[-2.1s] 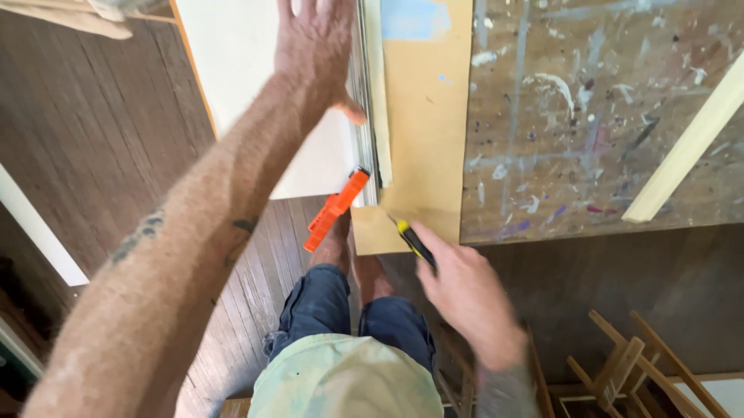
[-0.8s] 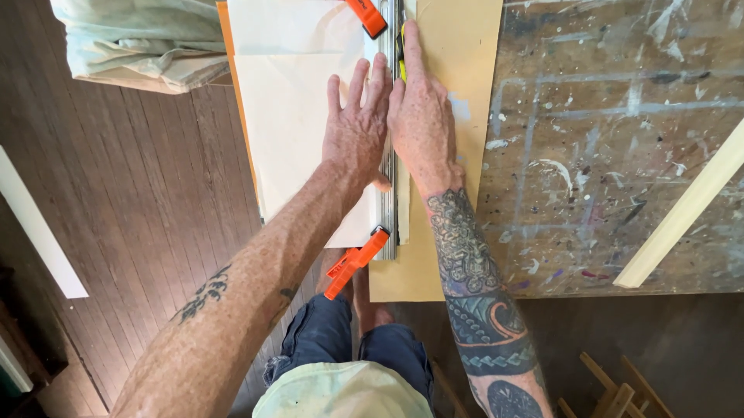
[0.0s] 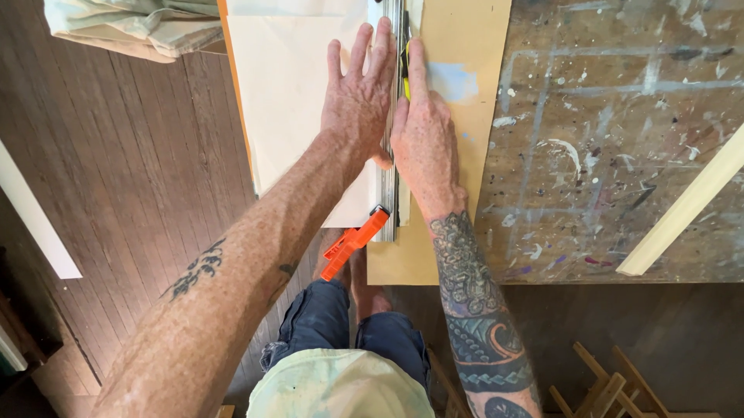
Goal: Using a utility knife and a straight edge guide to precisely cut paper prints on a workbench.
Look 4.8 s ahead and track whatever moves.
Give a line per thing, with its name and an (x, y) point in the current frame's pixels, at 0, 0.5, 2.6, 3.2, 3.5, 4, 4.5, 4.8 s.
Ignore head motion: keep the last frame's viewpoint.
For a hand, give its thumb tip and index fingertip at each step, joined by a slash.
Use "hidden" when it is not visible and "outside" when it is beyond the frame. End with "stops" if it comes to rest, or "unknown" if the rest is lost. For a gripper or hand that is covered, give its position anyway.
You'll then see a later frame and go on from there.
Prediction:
yellow and black utility knife: (406, 67) (404, 113) (401, 281) (423, 18) (407, 8) (406, 26) (406, 72) (405, 102)
right hand: (405, 102)/(418, 42) (396, 148)/(417, 91) (400, 304)/(413, 262) (417, 47)/outside (406, 38)/outside (406, 53)/outside (404, 103)/(418, 42) (399, 133)/(419, 75)

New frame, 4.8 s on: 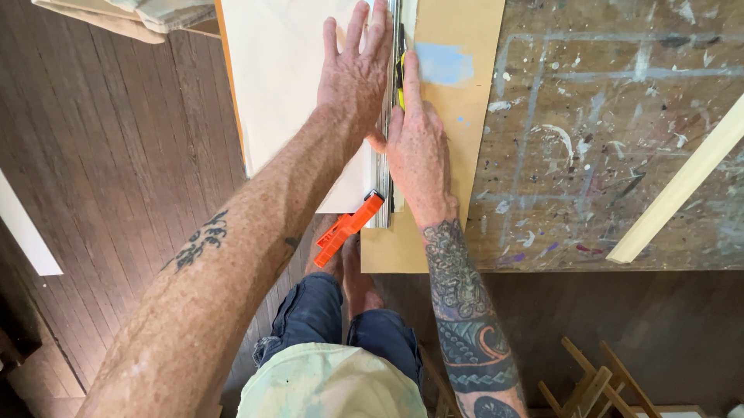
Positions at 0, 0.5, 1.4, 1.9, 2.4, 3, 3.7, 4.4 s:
yellow and black utility knife: (400, 81) (400, 121) (397, 187) (395, 226) (394, 257) outside outside (399, 76)
left hand: (371, 149)/(388, 21) (380, 157)/(390, 24) (381, 159)/(385, 35) (379, 158)/(378, 41) (377, 159)/(380, 37) (378, 156)/(393, 21) (378, 154)/(395, 22) (368, 133)/(387, 19)
right hand: (394, 113)/(415, 53) (395, 149)/(411, 98) (393, 212)/(406, 168) (390, 254)/(401, 213) (389, 284)/(399, 243) (411, 17)/outside (399, 22)/outside (395, 107)/(414, 49)

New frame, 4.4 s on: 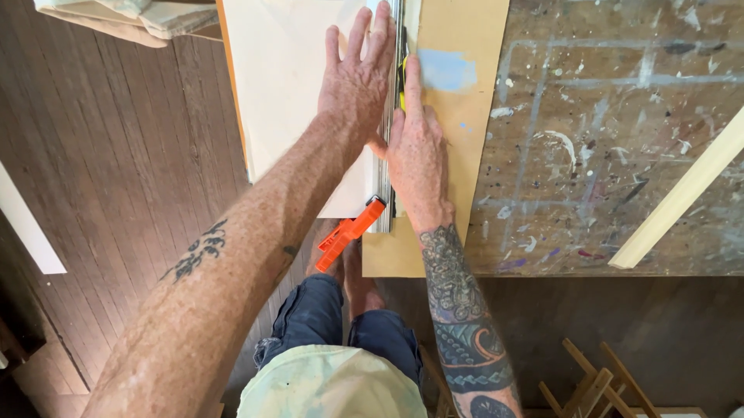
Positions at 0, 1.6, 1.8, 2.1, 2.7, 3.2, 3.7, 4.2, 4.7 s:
yellow and black utility knife: (402, 84) (394, 248) (394, 264) (436, 163) (404, 5) (404, 47) (402, 141) (398, 202) (394, 242)
left hand: (370, 139)/(390, 25) (379, 165)/(381, 46) (378, 164)/(382, 41) (379, 165)/(392, 28) (379, 161)/(400, 29) (377, 160)/(393, 28) (379, 164)/(390, 28) stops
right hand: (398, 114)/(417, 57) (390, 276)/(401, 236) (391, 290)/(402, 249) (428, 191)/(448, 138) (403, 27)/outside (402, 75)/(419, 11) (399, 171)/(412, 119) (394, 229)/(408, 184) (389, 274)/(401, 232)

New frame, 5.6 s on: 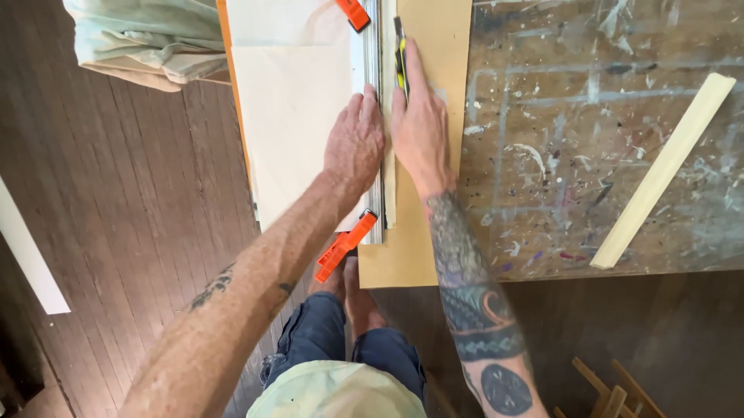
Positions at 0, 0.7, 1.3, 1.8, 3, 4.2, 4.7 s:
yellow and black utility knife: (401, 65) (383, 33) (386, 81) (385, 132) (386, 266) (381, 37) (383, 84)
left hand: (369, 143)/(377, 100) (370, 157)/(381, 99) (372, 158)/(383, 98) (375, 156)/(376, 95) (372, 181)/(369, 97) (370, 168)/(380, 94) (370, 153)/(381, 101)
right hand: (396, 88)/(413, 38) (387, 59)/(394, 5) (385, 103)/(395, 55) (383, 156)/(396, 109) (384, 293)/(392, 253) (385, 62)/(391, 7) (382, 108)/(390, 60)

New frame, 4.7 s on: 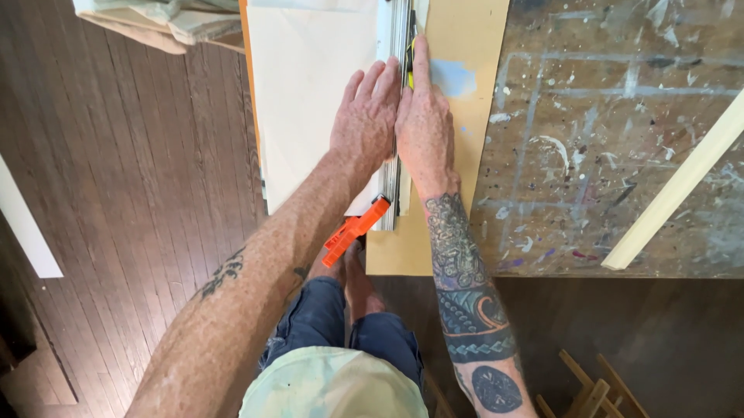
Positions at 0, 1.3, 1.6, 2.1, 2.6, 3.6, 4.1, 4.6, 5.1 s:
yellow and black utility knife: (412, 63) (398, 245) (405, 267) (426, 36) (415, 8) (408, 146) (403, 219) (402, 263) (427, 20)
left hand: (386, 136)/(403, 82) (384, 164)/(394, 70) (383, 165)/(395, 68) (385, 162)/(398, 67) (386, 156)/(400, 75) (388, 159)/(397, 68) stops
right hand: (407, 90)/(422, 36) (394, 274)/(406, 233) (401, 294)/(412, 253) (424, 60)/(445, 6) (415, 34)/outside (397, 169)/(419, 125) (398, 243)/(411, 203) (402, 292)/(408, 250) (426, 45)/outside

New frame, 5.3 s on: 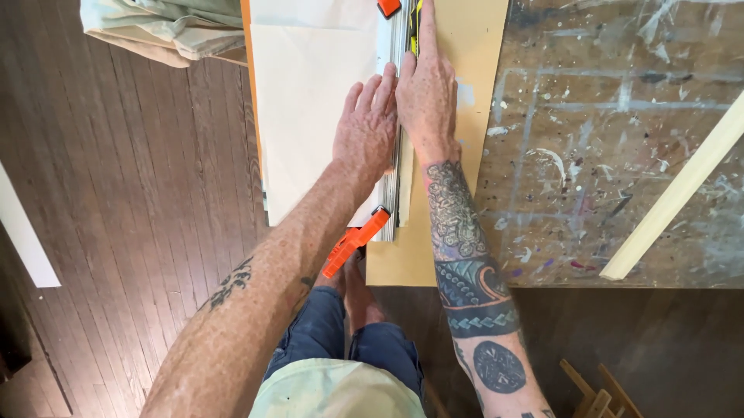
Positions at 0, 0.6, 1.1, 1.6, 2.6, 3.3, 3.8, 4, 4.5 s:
yellow and black utility knife: (415, 28) (409, 48) (407, 106) (405, 161) (408, 275) (417, 34) (412, 48) (411, 80) (406, 159)
left hand: (386, 175)/(402, 83) (389, 171)/(405, 78) (386, 140)/(399, 80) (389, 174)/(397, 79) (387, 178)/(394, 80) (387, 176)/(399, 82) (389, 174)/(406, 79) (381, 161)/(401, 86) (388, 174)/(396, 77)
right hand: (414, 53)/outside (407, 73)/(423, 17) (397, 131)/(422, 83) (400, 191)/(415, 144) (403, 307)/(421, 263) (415, 48)/(429, 4) (408, 69)/(422, 18) (403, 101)/(424, 51) (396, 181)/(415, 141)

